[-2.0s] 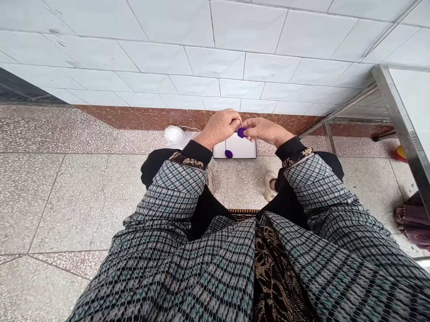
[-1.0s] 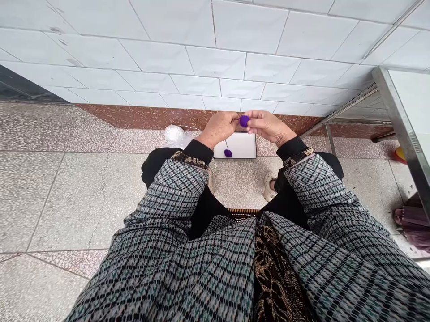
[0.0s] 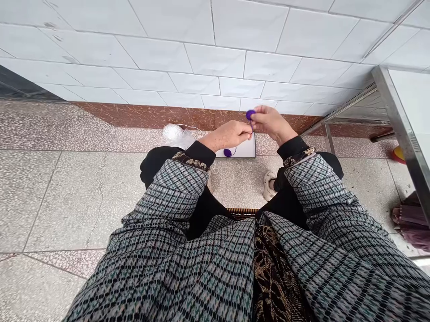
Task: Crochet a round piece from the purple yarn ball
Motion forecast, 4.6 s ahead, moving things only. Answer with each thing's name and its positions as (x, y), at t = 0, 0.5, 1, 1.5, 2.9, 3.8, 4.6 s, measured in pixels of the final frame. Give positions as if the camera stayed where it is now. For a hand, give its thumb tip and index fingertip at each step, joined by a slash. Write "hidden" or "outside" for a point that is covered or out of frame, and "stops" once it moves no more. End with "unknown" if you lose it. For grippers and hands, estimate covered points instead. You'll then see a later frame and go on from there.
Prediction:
larger purple yarn ball: (251, 115) (254, 108) (242, 136) (248, 125) (250, 118) (246, 122) (245, 126)
left hand: (247, 134)/(246, 140) (243, 131)/(243, 138) (236, 131)/(237, 137) (244, 148)/(243, 154) (238, 137)/(239, 142) stops
right hand: (243, 119)/(252, 113) (243, 111)/(254, 108) (241, 142)/(243, 134) (244, 130)/(247, 122) (241, 122)/(247, 119) (240, 129)/(244, 123) (240, 131)/(244, 123)

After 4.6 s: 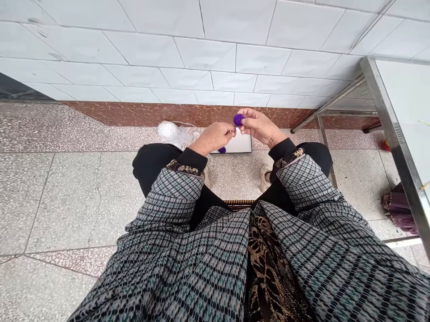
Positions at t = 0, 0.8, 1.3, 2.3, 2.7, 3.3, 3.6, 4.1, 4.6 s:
larger purple yarn ball: (239, 120) (241, 117) (236, 133) (242, 114) (235, 135) (237, 136) (244, 113) (236, 137) (242, 121)
left hand: (232, 134)/(233, 139) (237, 137)/(238, 143) (227, 125)/(230, 129) (235, 133)/(236, 139) (228, 125)/(231, 130) (231, 128)/(234, 134) (235, 135)/(236, 140) (229, 128)/(232, 132) (237, 140)/(238, 145)
right hand: (234, 125)/(237, 117) (236, 122)/(242, 116) (236, 140)/(233, 132) (236, 118)/(242, 114) (236, 138)/(234, 131) (238, 141)/(236, 133) (237, 118)/(243, 112) (237, 143)/(233, 136) (238, 126)/(240, 120)

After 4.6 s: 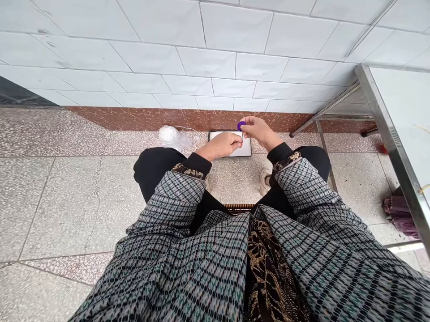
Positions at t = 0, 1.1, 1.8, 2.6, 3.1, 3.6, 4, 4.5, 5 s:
larger purple yarn ball: (242, 125) (236, 140) (237, 132) (241, 122) (235, 138) (241, 127) (234, 138) (240, 128) (235, 129)
left hand: (237, 144)/(238, 149) (228, 130)/(231, 135) (229, 131)/(231, 136) (233, 136)/(235, 142) (227, 130)/(230, 135) (236, 143)/(238, 149) (227, 130)/(230, 135) (234, 141)/(235, 147) (229, 129)/(231, 134)
right hand: (237, 131)/(240, 124) (235, 144)/(233, 139) (234, 135)/(235, 129) (236, 123)/(240, 119) (233, 141)/(233, 135) (237, 130)/(242, 124) (235, 143)/(233, 134) (237, 131)/(241, 127) (231, 133)/(236, 128)

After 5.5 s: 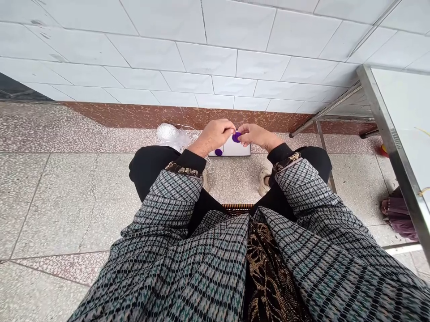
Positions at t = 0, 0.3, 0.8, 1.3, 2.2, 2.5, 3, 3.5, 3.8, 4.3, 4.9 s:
larger purple yarn ball: (237, 137) (238, 122) (237, 139) (241, 126) (241, 133) (237, 139) (245, 121) (249, 108) (237, 143) (241, 125) (241, 121)
left hand: (231, 131)/(234, 136) (232, 134)/(236, 139) (230, 129)/(233, 134) (237, 141)/(238, 146) (232, 135)/(234, 140) (230, 127)/(234, 130) (241, 140)/(241, 145) (238, 139)/(238, 145) (232, 132)/(234, 137) (238, 140)/(238, 145) (238, 143)/(237, 148)
right hand: (235, 141)/(238, 133) (234, 126)/(240, 122) (237, 143)/(235, 136) (237, 131)/(242, 124) (237, 138)/(239, 132) (231, 140)/(234, 137) (240, 124)/(245, 120) (240, 107)/(246, 109) (236, 145)/(235, 138) (236, 130)/(242, 123) (236, 124)/(240, 117)

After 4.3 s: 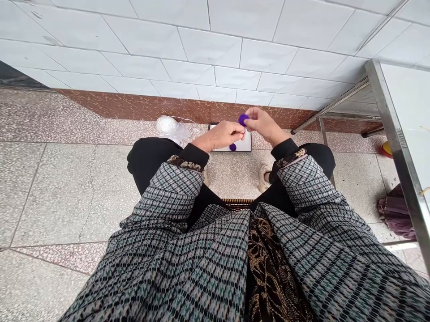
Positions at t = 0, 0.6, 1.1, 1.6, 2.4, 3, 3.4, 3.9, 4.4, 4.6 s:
larger purple yarn ball: (243, 120) (243, 116) (239, 128) (239, 122) (241, 119) (244, 114) (238, 136) (248, 115) (240, 122) (241, 118)
left hand: (239, 135)/(239, 141) (239, 138)/(238, 143) (231, 122)/(234, 126) (231, 120)/(234, 124) (233, 126)/(236, 131) (229, 121)/(234, 126) (231, 124)/(235, 128) (241, 141)/(240, 147) (230, 127)/(233, 131) (238, 138)/(238, 144)
right hand: (238, 125)/(243, 118) (238, 119)/(242, 112) (235, 133)/(236, 128) (235, 128)/(237, 120) (234, 122)/(239, 117) (237, 115)/(241, 112) (237, 140)/(236, 133) (241, 117)/(247, 114) (236, 125)/(239, 119) (236, 121)/(241, 116)

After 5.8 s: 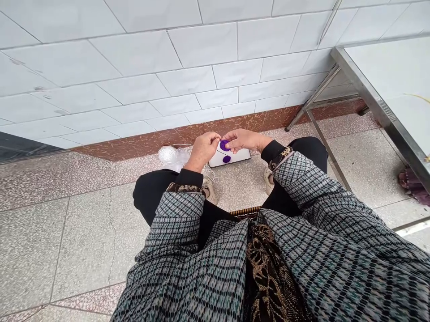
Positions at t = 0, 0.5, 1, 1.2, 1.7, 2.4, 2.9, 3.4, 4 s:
larger purple yarn ball: (225, 145) (231, 137) (226, 129) (231, 128) (225, 140) (225, 143) (230, 135) (226, 133) (226, 135)
left hand: (217, 139)/(220, 143) (227, 148)/(228, 153) (228, 145)/(231, 149) (233, 154)/(235, 159) (217, 139)/(219, 144) (218, 139)/(220, 143) (226, 146)/(228, 151) (225, 145)/(227, 149) (222, 140)/(225, 144)
right hand: (223, 148)/(222, 143) (228, 143)/(229, 137) (222, 131)/(224, 127) (229, 132)/(230, 126) (223, 143)/(221, 137) (225, 148)/(222, 140) (228, 140)/(229, 132) (225, 137)/(225, 130) (223, 138)/(223, 132)

